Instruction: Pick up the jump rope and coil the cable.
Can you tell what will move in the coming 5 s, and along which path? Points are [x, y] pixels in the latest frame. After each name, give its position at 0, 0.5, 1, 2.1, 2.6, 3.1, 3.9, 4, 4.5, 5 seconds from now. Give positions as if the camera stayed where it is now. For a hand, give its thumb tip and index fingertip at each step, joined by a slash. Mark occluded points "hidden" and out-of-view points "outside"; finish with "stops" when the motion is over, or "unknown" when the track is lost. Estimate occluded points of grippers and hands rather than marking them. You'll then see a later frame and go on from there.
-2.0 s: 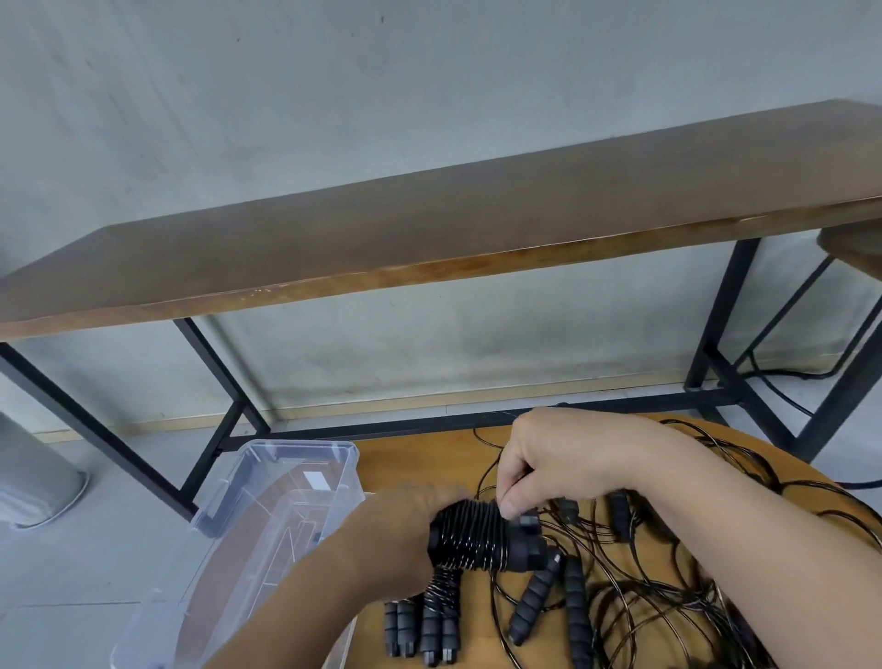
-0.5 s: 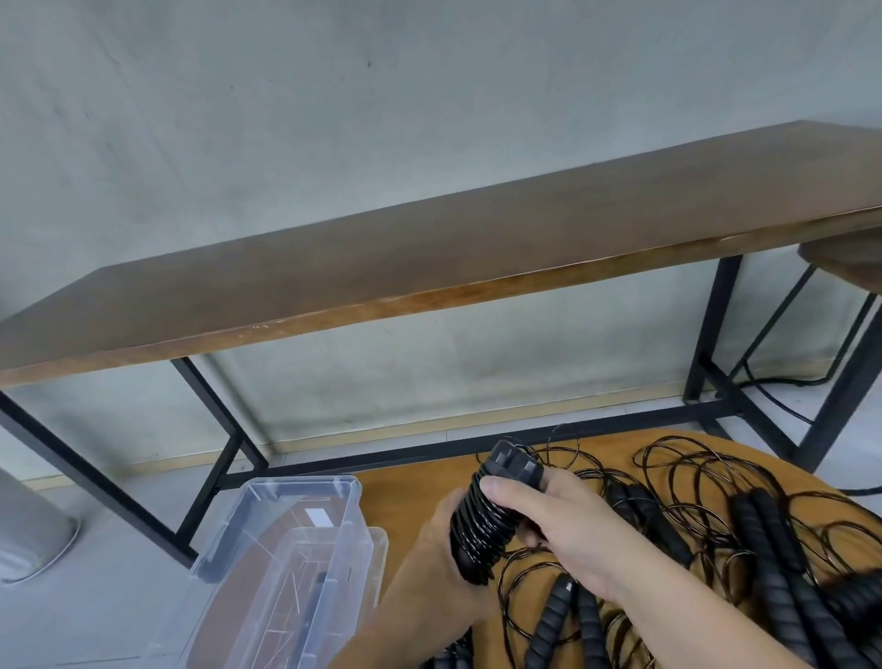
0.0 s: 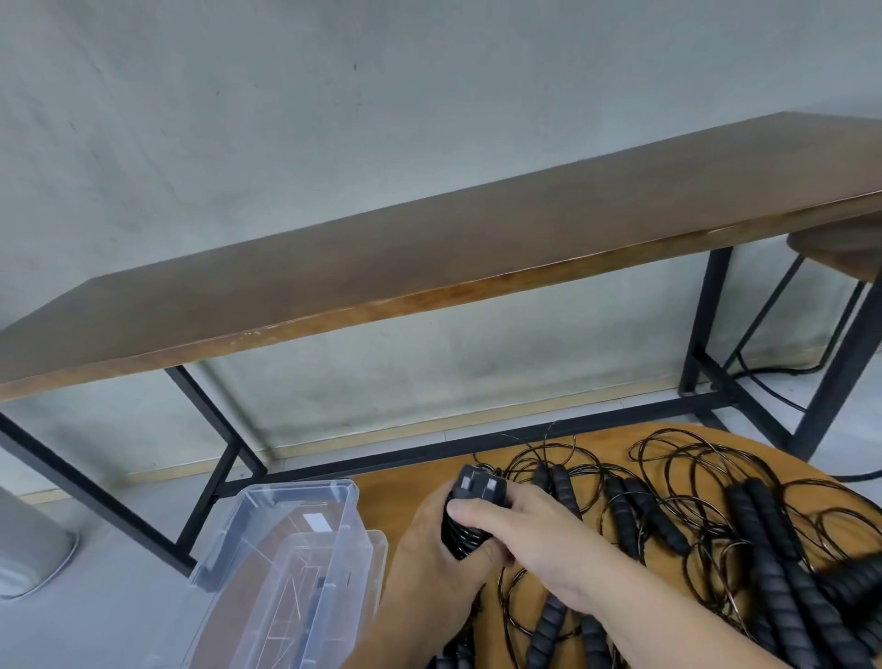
black jump rope with thick foam handles: [469, 521] [441, 539] [441, 532] [441, 532] [446, 534] [450, 530] [454, 519] [451, 517] [452, 514] [447, 520]
left hand: [508, 535]/[486, 482] [469, 518]/[475, 505] [467, 506]/[486, 486] [475, 515]/[479, 486] [484, 525]/[488, 486] [478, 510]/[490, 494] [483, 498]/[493, 487] [477, 494]/[490, 484] [478, 497]/[487, 485] [473, 511]/[486, 481]
right hand: [447, 499]/[444, 505] [492, 494]/[489, 462] [501, 440]/[522, 403] [487, 475]/[463, 441] [480, 467]/[473, 459] [492, 455]/[480, 449] [486, 435]/[477, 441] [483, 440]/[476, 436] [496, 449]/[474, 417] [490, 433]/[482, 432]

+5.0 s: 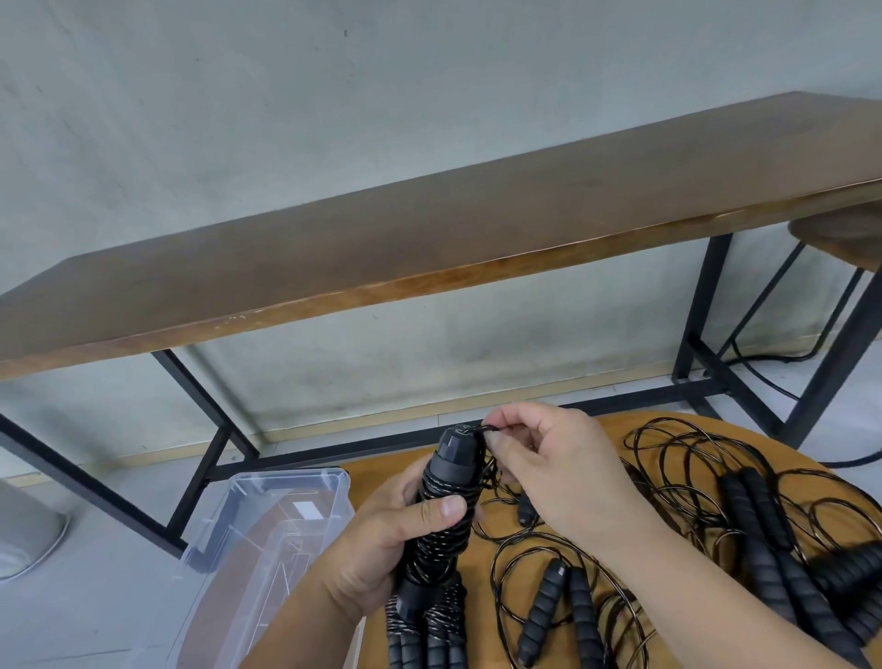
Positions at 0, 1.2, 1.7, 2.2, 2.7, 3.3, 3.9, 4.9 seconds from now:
black jump rope with thick foam handles: [441, 521] [443, 521] [487, 635] outside [377, 630] [372, 620] outside outside
left hand: [469, 513]/[483, 479] [424, 473]/[448, 465] [468, 596]/[463, 579] outside/[402, 645] [360, 629]/[363, 596] [357, 612]/[362, 586] outside outside
right hand: [488, 429]/[480, 429] [458, 492]/[468, 457] [494, 619]/[485, 597] outside/[417, 646] [376, 609]/[393, 595] [371, 599]/[391, 571] outside/[400, 663] outside

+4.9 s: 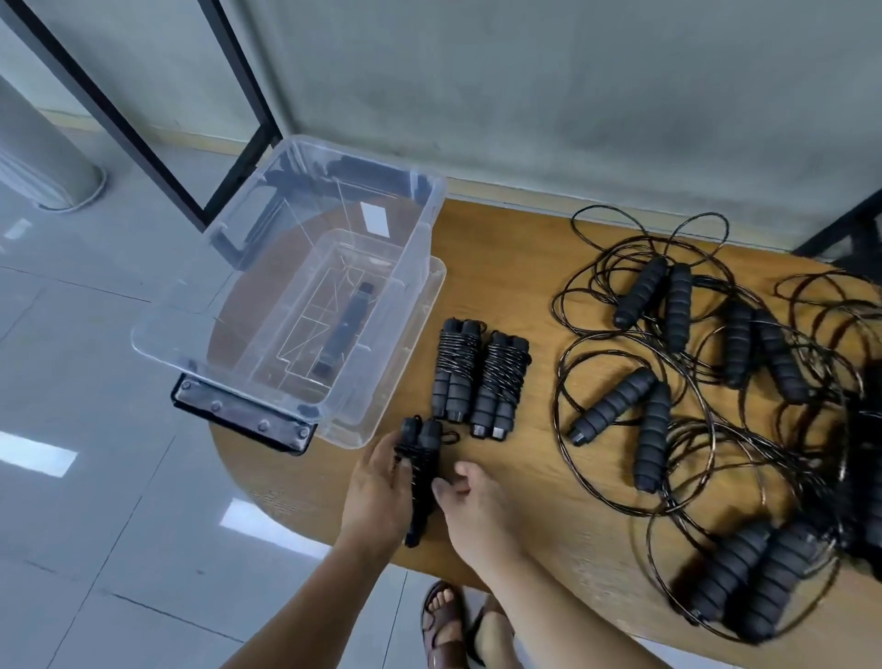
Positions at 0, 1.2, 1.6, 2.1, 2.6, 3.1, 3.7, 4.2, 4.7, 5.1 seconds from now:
black jump rope with thick foam handles: [752, 575] [719, 566] [723, 564] [787, 508] outside hidden hidden hidden hidden hidden
left hand: [403, 459]/[402, 433] [760, 545]/[732, 525] [770, 556]/[739, 540] [868, 467]/outside unknown
right hand: [436, 475]/[453, 460] [795, 546]/[811, 579] [814, 555]/[848, 600] outside outside unknown

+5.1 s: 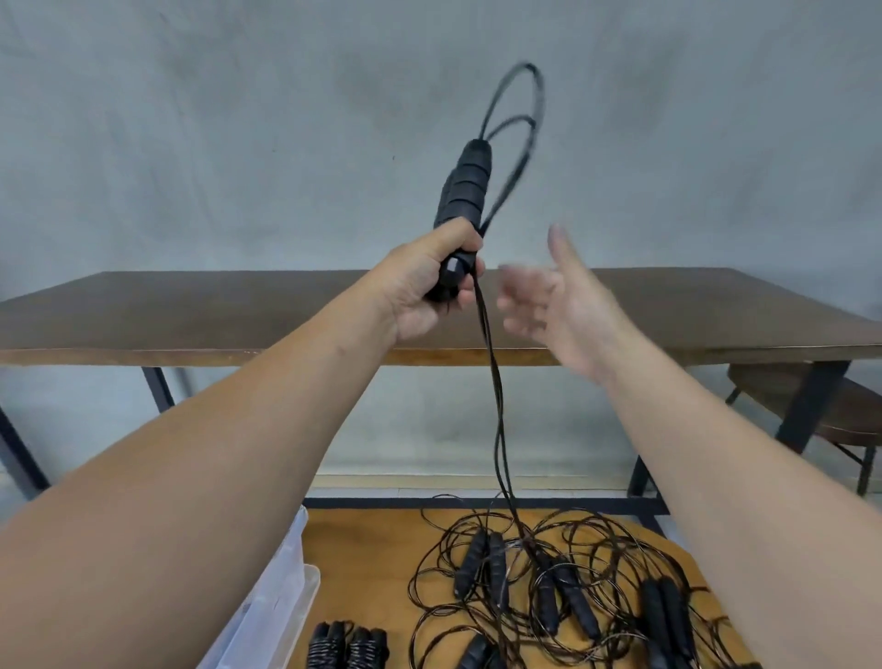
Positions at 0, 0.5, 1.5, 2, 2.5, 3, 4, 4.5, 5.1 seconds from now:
black jump rope with thick foam handles: [460, 221] [419, 220] [340, 271] [319, 324] [234, 327] [390, 325] [408, 346] [404, 365] [448, 440]
left hand: [479, 249]/[478, 248] [437, 247]/[434, 248] [372, 297]/[356, 296] [335, 355]/[305, 342] [256, 358]/[231, 350] [402, 362]/[388, 349] [421, 359]/[421, 360] [410, 412]/[403, 377] [419, 489]/[431, 444]
right hand: [536, 234]/[494, 279] [543, 463]/[538, 473] [627, 499]/[618, 506] [637, 501]/[621, 508] [599, 542]/[595, 556] [460, 418]/[453, 449] [447, 396]/[429, 421] [439, 424]/[443, 459] [401, 409]/[404, 393]

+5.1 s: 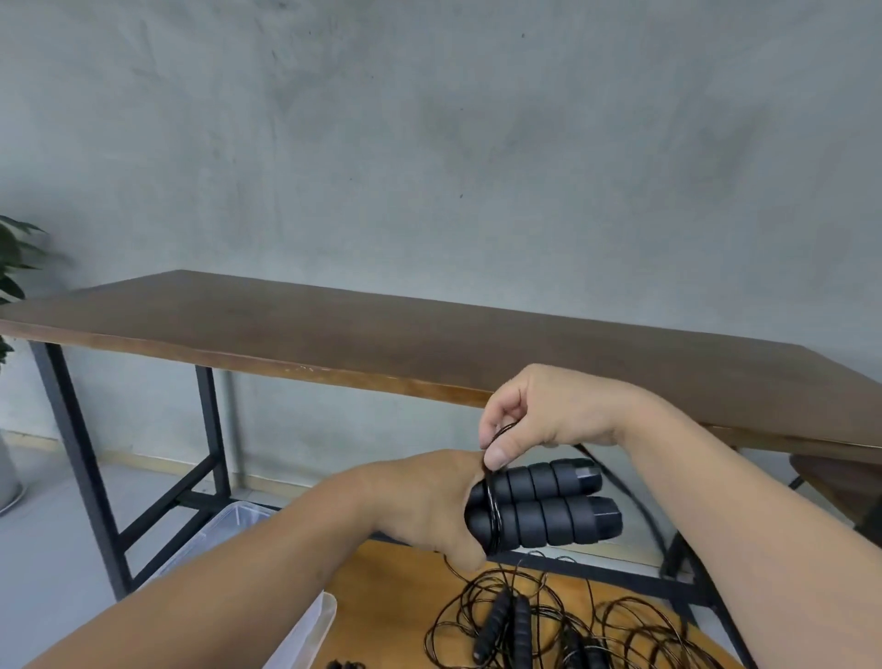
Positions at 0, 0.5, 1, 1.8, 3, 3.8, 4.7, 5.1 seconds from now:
black jump rope with thick foam handles: [524, 506] [484, 456] [468, 472] [478, 511] [446, 464] [452, 621] [455, 597] [445, 566]
left hand: [485, 552]/[504, 506] [483, 529]/[481, 472] [461, 521]/[453, 475] [433, 503]/[446, 477] [422, 492]/[430, 440] [411, 611]/[442, 576] [417, 659]/[448, 605] [421, 625]/[437, 572]
right hand: [480, 466]/[482, 448] [470, 462]/[475, 470] [464, 507]/[456, 543] [467, 476]/[472, 484] [441, 499]/[419, 521] [432, 600]/[450, 611] [465, 579]/[451, 595] [458, 592]/[435, 618]

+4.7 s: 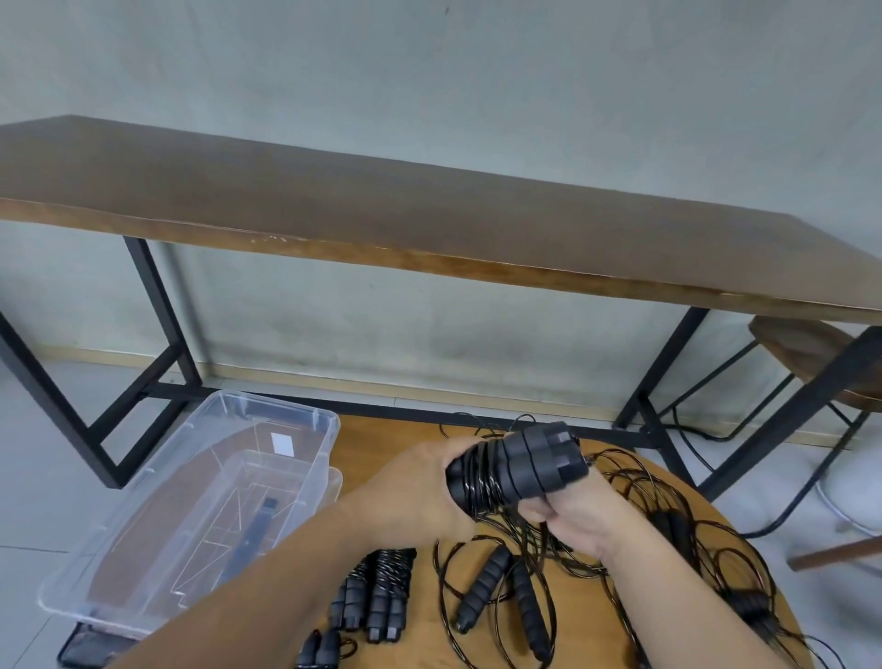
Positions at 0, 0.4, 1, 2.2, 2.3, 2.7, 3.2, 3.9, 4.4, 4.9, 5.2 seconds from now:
black jump rope with thick foam handles: [504, 470] [484, 440] [458, 415] [463, 427] [465, 416] [439, 354] [437, 386] [458, 458] [474, 465] [457, 384] [456, 393]
left hand: [470, 529]/[501, 479] [467, 498]/[479, 448] [421, 439]/[429, 390] [412, 465]/[454, 421] [415, 464]/[451, 422] [417, 418]/[434, 369] [402, 417]/[416, 372] [423, 458]/[470, 409] [427, 502]/[481, 455] [427, 446]/[456, 389] [425, 441]/[442, 395]
right hand: [509, 452]/[502, 470] [498, 464]/[474, 488] [465, 457]/[471, 483] [447, 392]/[468, 390] [454, 367]/[468, 379] [462, 364]/[436, 386] [453, 416]/[460, 446] [460, 453]/[472, 440] [482, 419]/[496, 417] [484, 379]/[458, 399] [481, 404]/[471, 437]

